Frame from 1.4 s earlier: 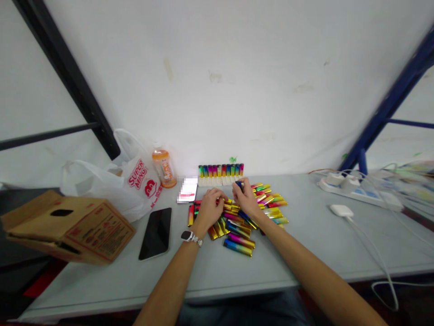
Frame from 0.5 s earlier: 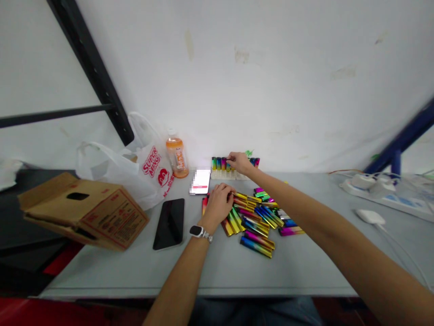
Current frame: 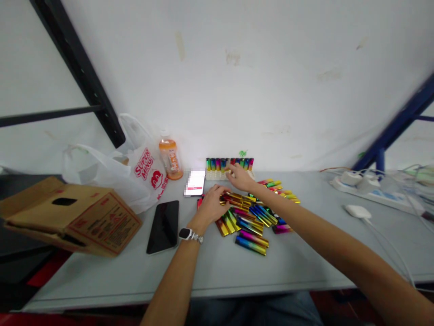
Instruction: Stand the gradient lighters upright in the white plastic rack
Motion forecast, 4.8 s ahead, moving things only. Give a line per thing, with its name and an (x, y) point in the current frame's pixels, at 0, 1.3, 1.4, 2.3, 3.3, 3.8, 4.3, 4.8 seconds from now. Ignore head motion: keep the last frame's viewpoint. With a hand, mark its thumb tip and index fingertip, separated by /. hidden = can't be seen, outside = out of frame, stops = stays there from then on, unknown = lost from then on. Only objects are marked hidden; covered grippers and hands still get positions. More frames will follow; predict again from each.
red-gold gradient lighter: (224, 193) (237, 184) (237, 185) (238, 191) (238, 193) (232, 163) (228, 165) (227, 165)
left hand: (226, 201)/(232, 193) (240, 182)/(239, 187) (240, 181)/(242, 190) (245, 185)/(241, 199) unknown
right hand: (227, 173)/(224, 169) (257, 183)/(251, 192) (257, 183)/(251, 194) (251, 188)/(248, 198) (241, 196)/(238, 194) (230, 159)/(231, 159) (226, 160)/(226, 161) (227, 163)/(228, 162)

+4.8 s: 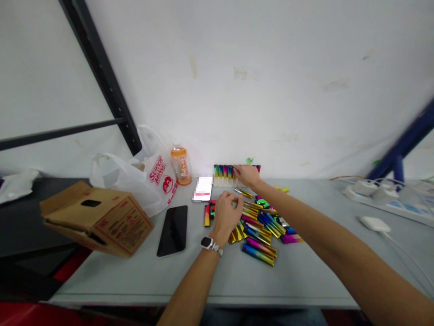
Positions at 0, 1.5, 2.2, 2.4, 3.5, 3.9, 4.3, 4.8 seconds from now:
metallic gradient lighter: hidden (266, 186) (267, 193) (267, 194) (260, 183) (246, 172) (241, 171) (241, 172)
right hand: (235, 170)/(235, 170) (261, 181)/(259, 183) (263, 185)/(260, 201) (265, 184)/(261, 202) (254, 177)/(252, 179) (243, 172)/(243, 168) (240, 170)/(240, 167) (242, 169)/(240, 168)

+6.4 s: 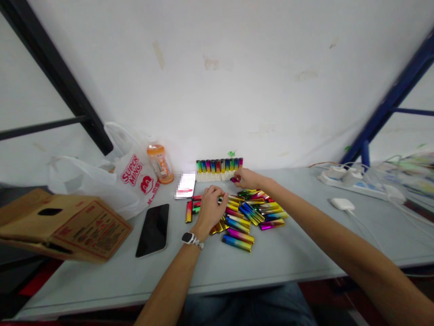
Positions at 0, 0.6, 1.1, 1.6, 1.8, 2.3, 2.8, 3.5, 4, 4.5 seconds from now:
magenta-gold gradient lighter: (236, 179) (235, 184) (242, 184) (241, 183) (243, 184) (241, 185) (231, 181) (225, 167) stops
left hand: (226, 194)/(226, 198) (222, 189)/(223, 195) (224, 190)/(225, 197) (224, 190)/(225, 197) (224, 190)/(225, 197) (224, 190)/(225, 197) (224, 191)/(225, 198) (222, 192)/(223, 198) (209, 191)/(211, 193) (205, 190)/(206, 192)
right hand: (236, 184)/(236, 183) (233, 177)/(230, 178) (236, 184)/(239, 193) (236, 182)/(238, 193) (237, 182)/(240, 192) (235, 184)/(237, 192) (229, 176)/(231, 175) (227, 164)/(225, 163) (229, 163)/(227, 163) (219, 177)/(218, 170)

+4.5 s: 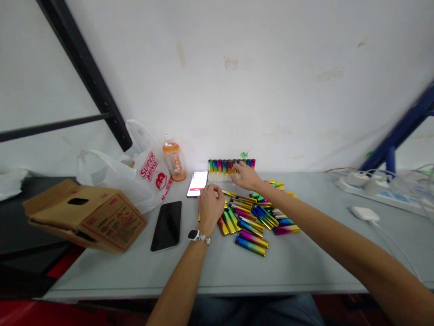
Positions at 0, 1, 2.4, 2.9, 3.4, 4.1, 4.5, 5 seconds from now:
teal-gold gradient lighter: hidden (257, 184) (258, 186) (252, 182) (245, 167) stops
red-gold gradient lighter: hidden hidden hidden hidden (263, 182) (265, 182) (267, 182) (251, 178)
left hand: (219, 190)/(220, 192) (234, 194)/(235, 196) (235, 196)/(236, 199) (237, 196)/(238, 200) (237, 196)/(237, 200) (241, 198)/(241, 201) (246, 198)/(247, 202) (241, 196)/(242, 200)
right hand: (232, 177)/(232, 171) (255, 174)/(250, 186) (251, 184)/(254, 193) (247, 176)/(249, 177) (245, 165)/(244, 162) (251, 170)/(249, 159) (266, 186)/(262, 183) (246, 180)/(243, 179)

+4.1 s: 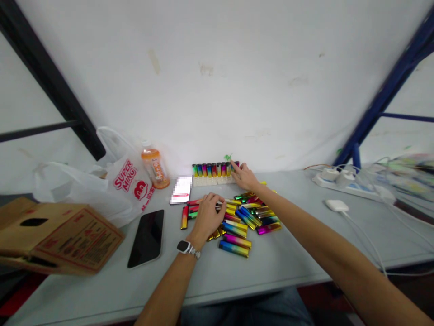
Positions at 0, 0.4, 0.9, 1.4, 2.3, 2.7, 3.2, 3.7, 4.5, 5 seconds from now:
red-gold gradient lighter: (247, 184) (248, 184) (231, 181) (236, 186) (238, 189) (236, 189) (228, 188) (207, 176) (199, 173) (199, 173)
left hand: (224, 202)/(224, 205) (229, 202)/(230, 206) (224, 200)/(225, 204) (225, 199)/(225, 205) (226, 200)/(226, 206) (226, 201)/(226, 207) (225, 202)/(226, 208) (216, 201)/(217, 206) (193, 203)/(198, 202) (197, 203)/(200, 201)
right hand: (234, 173)/(232, 162) (249, 188)/(246, 184) (229, 184)/(227, 182) (234, 177)/(231, 187) (242, 177)/(235, 195) (237, 180)/(235, 195) (228, 181)/(223, 186) (208, 173)/(208, 169) (200, 170)/(200, 170) (201, 174)/(200, 166)

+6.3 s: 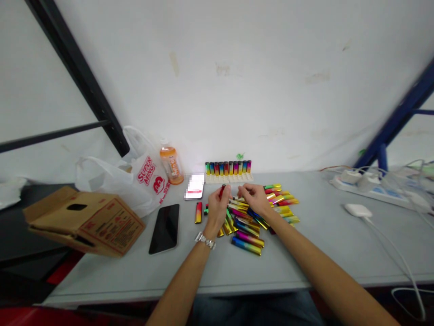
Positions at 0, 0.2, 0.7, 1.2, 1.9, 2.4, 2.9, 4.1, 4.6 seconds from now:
red-gold gradient lighter: (222, 191) (223, 194) (223, 194) (221, 194) (212, 184) (211, 170) stops
left hand: (230, 185)/(230, 197) (230, 188)/(227, 203) (232, 188)/(228, 203) (230, 189)/(226, 203) (222, 179)/(221, 180) (213, 169)/(215, 166) (211, 169)/(215, 167) (218, 176)/(221, 175) (230, 184)/(234, 194)
right hand: (239, 188)/(240, 198) (237, 190)/(239, 201) (236, 191)/(239, 202) (235, 192)/(238, 203) (232, 194)/(233, 204) (231, 195)/(232, 204) (231, 196)/(231, 204) (230, 197)/(231, 196) (233, 185)/(230, 181)

